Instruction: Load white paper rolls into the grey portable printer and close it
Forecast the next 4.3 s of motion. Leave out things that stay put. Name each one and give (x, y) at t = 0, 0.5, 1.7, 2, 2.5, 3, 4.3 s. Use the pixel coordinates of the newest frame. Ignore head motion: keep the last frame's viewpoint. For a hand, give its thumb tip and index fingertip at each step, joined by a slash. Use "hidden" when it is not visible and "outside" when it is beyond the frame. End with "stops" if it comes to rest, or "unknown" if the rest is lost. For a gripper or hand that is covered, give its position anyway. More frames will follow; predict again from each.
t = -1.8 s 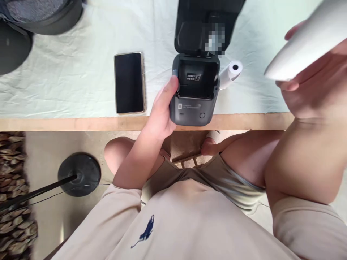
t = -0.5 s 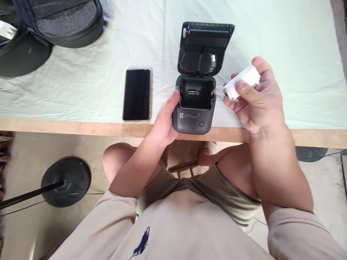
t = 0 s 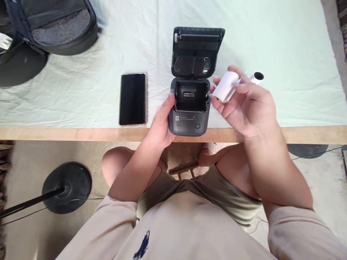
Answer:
white paper roll with narrow core: (226, 87) (204, 97) (193, 112) (193, 117) (190, 130) (193, 127) (258, 76)
left hand: (173, 90)/(192, 93) (186, 95)/(192, 95) (195, 114)/(187, 99) (196, 116)/(186, 99) (186, 106)/(188, 100) (167, 92)/(186, 90) (172, 92)/(190, 90)
right hand: (229, 87)/(222, 72) (205, 103)/(193, 88) (210, 110)/(208, 116) (218, 104)/(220, 102) (191, 116)/(198, 83) (200, 111)/(201, 78) (241, 90)/(249, 67)

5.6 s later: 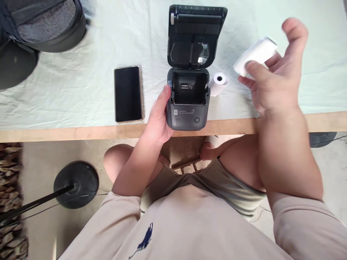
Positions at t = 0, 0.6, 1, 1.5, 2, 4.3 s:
white paper roll with wide core: (256, 56) (260, 59) (200, 92) (187, 105) (187, 114) (310, 41)
left hand: (160, 83)/(178, 75) (175, 79)/(190, 86) (179, 85)/(188, 89) (186, 101)/(183, 92) (186, 109)/(180, 93) (173, 81)/(186, 90)
right hand: (240, 72)/(264, 33) (233, 89)/(263, 4) (207, 98)/(195, 89) (189, 115)/(187, 116) (227, 77)/(217, 85) (293, 47)/(299, 30)

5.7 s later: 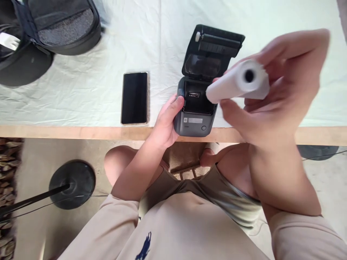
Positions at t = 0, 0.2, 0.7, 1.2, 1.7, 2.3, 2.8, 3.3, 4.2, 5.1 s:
white paper roll with narrow core: hidden (210, 89) (203, 100) (195, 104) (196, 118) (194, 122) (193, 125) (193, 117) (204, 109) (227, 94)
left hand: (185, 92)/(194, 94) (187, 92)/(194, 96) (188, 93)/(193, 97) (191, 99)/(190, 97) (196, 115)/(189, 100) (184, 88)/(194, 91) (174, 87)/(192, 95) (171, 88)/(187, 96) (187, 96)/(195, 96) (182, 87)/(194, 92)

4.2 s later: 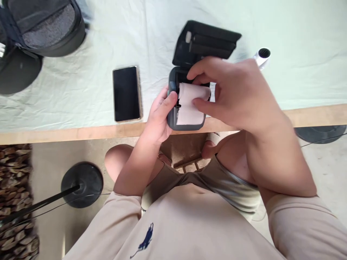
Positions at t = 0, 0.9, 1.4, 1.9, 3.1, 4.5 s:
white paper roll with wide core: (262, 58) (262, 58) (260, 58) (224, 62) (188, 103) (187, 119)
white paper roll with narrow core: (192, 98) (219, 81) stops
left hand: (176, 88)/(183, 86) (169, 78)/(182, 83) (163, 79)/(178, 76) (174, 84)/(183, 83) (189, 107)/(181, 87) (158, 76)/(179, 85)
right hand: (199, 101)/(189, 86) (251, 67)/(264, 44) (244, 71)/(259, 40) (218, 91)/(216, 36) (215, 68)/(222, 14) (193, 116)/(191, 78)

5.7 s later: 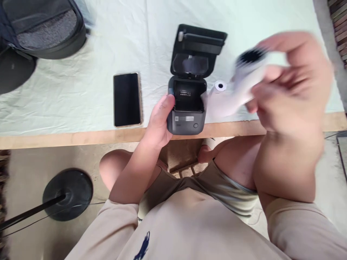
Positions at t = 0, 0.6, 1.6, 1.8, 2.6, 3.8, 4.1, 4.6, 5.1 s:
white paper roll with narrow core: (218, 90) (218, 90) (200, 95) (199, 98) (187, 108) (191, 111) (189, 110) (189, 125) (188, 120)
left hand: (173, 90)/(183, 95) (159, 84)/(181, 90) (179, 91)/(185, 94) (181, 93)/(186, 94) (188, 108)/(182, 97) (192, 111)/(184, 96) (191, 110)/(182, 97) (189, 109)/(181, 93) (167, 85)/(177, 90)
right hand: (241, 90)/(247, 60) (238, 86)/(256, 62) (201, 104)/(206, 93) (199, 102)/(195, 100) (203, 109)/(202, 114) unknown

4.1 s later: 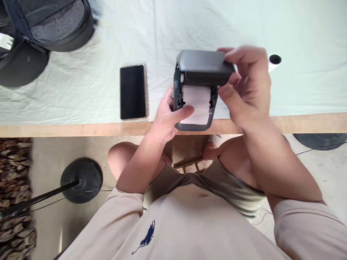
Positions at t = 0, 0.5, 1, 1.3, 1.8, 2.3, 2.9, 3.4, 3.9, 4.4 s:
white paper roll with wide core: (273, 63) (273, 63) (273, 63) (273, 63) (273, 63) (273, 63) (273, 63) (273, 63) (273, 56) (294, 43)
white paper roll with narrow core: (196, 104) (195, 119) (195, 115) (193, 117) (195, 110) (198, 99) (257, 67) (230, 82) stops
left hand: (198, 103)/(189, 90) (196, 102)/(187, 86) (174, 77)/(184, 82) (174, 80)/(183, 83) (168, 81)/(189, 85) (187, 81)/(194, 87) (179, 78)/(188, 85) (177, 79)/(189, 83) (174, 81)/(186, 76) (177, 81)/(188, 78)
right hand: (216, 91)/(218, 68) (201, 103)/(198, 72) (206, 92)/(202, 70) (199, 109)/(200, 70) (206, 87)/(214, 69) (206, 97)/(198, 84) (238, 77)/(246, 64) (248, 74)/(260, 53) (251, 70)/(274, 38) (259, 68)/(286, 25)

